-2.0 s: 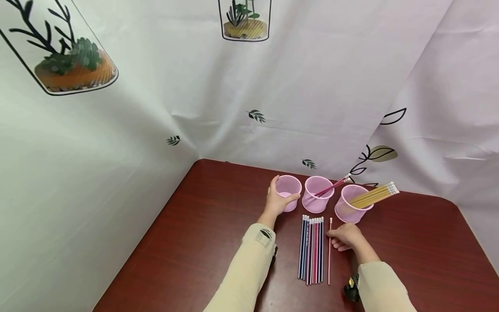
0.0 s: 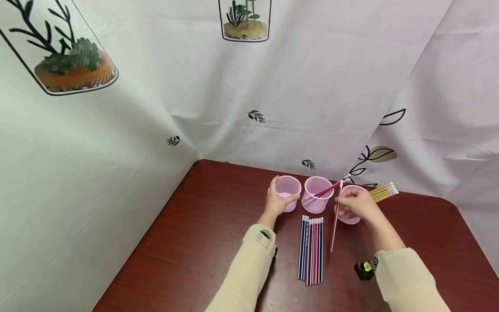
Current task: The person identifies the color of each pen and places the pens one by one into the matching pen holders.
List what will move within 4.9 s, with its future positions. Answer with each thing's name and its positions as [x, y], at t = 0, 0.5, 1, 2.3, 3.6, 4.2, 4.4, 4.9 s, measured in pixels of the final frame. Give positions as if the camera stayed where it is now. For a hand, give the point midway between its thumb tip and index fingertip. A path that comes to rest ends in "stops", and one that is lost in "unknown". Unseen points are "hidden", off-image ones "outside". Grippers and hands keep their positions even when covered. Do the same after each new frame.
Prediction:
red pencil: [337, 217] [342, 198] [349, 173] [330, 188] stops
right hand: [338, 202] [346, 184] [360, 167] [338, 183] [341, 190] [319, 227] [317, 234] [318, 237]

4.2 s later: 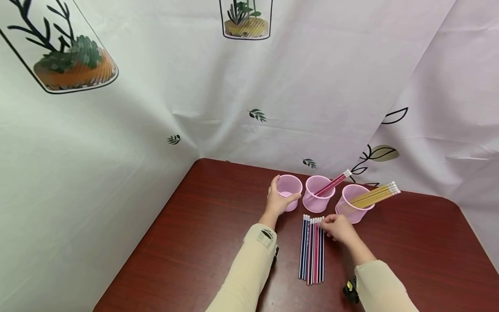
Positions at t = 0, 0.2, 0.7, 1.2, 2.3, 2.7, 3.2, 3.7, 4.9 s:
red pencil: [318, 250] [318, 250] [318, 251] [318, 250] [320, 239] [323, 233] [327, 218] [338, 196] [339, 184]
right hand: [320, 227] [319, 234] [319, 236] [319, 236] [321, 228] [324, 220] [330, 206] [340, 185] [350, 177]

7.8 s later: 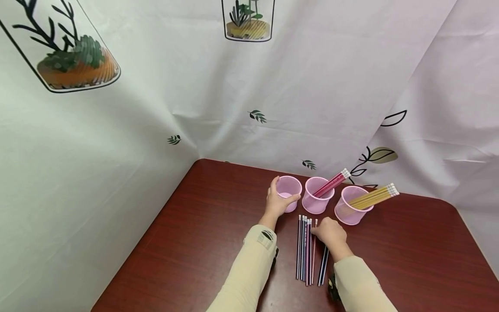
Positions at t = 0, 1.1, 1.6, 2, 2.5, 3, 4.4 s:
red pencil: [314, 250] [315, 242] [317, 231] [322, 209] [336, 183] [340, 183] [333, 186]
right hand: [316, 233] [315, 225] [319, 214] [329, 194] [348, 172] [352, 177] [345, 184]

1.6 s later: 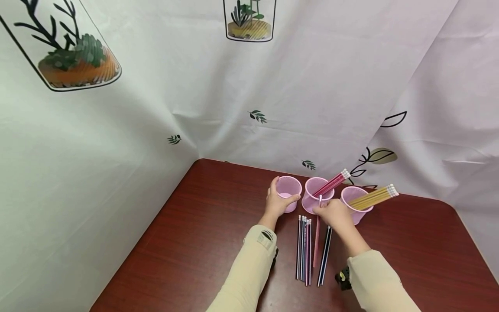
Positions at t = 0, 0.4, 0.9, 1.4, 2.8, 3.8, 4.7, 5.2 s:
red pencil: [317, 231] [322, 209] [336, 183] [340, 183] [333, 186] [333, 186] [333, 186] hidden
right hand: [319, 214] [329, 195] [348, 172] [351, 177] [345, 184] [307, 238] [307, 237] [309, 233]

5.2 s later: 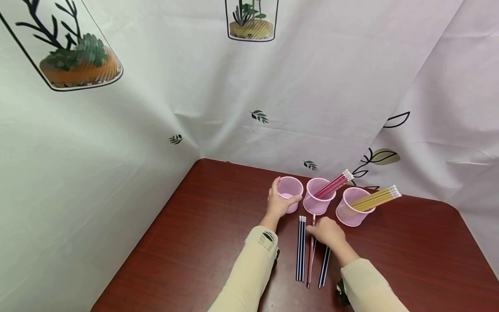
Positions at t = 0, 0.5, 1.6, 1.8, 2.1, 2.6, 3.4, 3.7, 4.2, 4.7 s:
red pencil: [311, 249] [309, 241] [320, 215] [322, 208] [329, 194] [346, 183] [340, 186] [336, 188] stops
right hand: [311, 234] [309, 225] [321, 200] [325, 193] [338, 181] [362, 171] [356, 178] [349, 184] [352, 190] [369, 209]

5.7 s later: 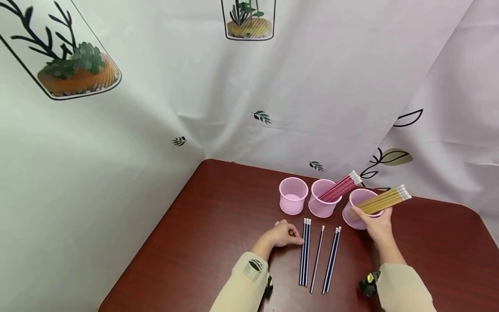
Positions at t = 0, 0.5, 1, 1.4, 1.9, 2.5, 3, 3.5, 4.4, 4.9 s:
dark blue striped pencil: [302, 251] [302, 252] [299, 252] [300, 250] [295, 246] [299, 239] [299, 227] [299, 208] [291, 178] [286, 189]
left hand: [299, 244] [299, 243] [297, 245] [299, 241] [296, 239] [301, 231] [302, 216] [300, 198] [287, 174] [282, 187]

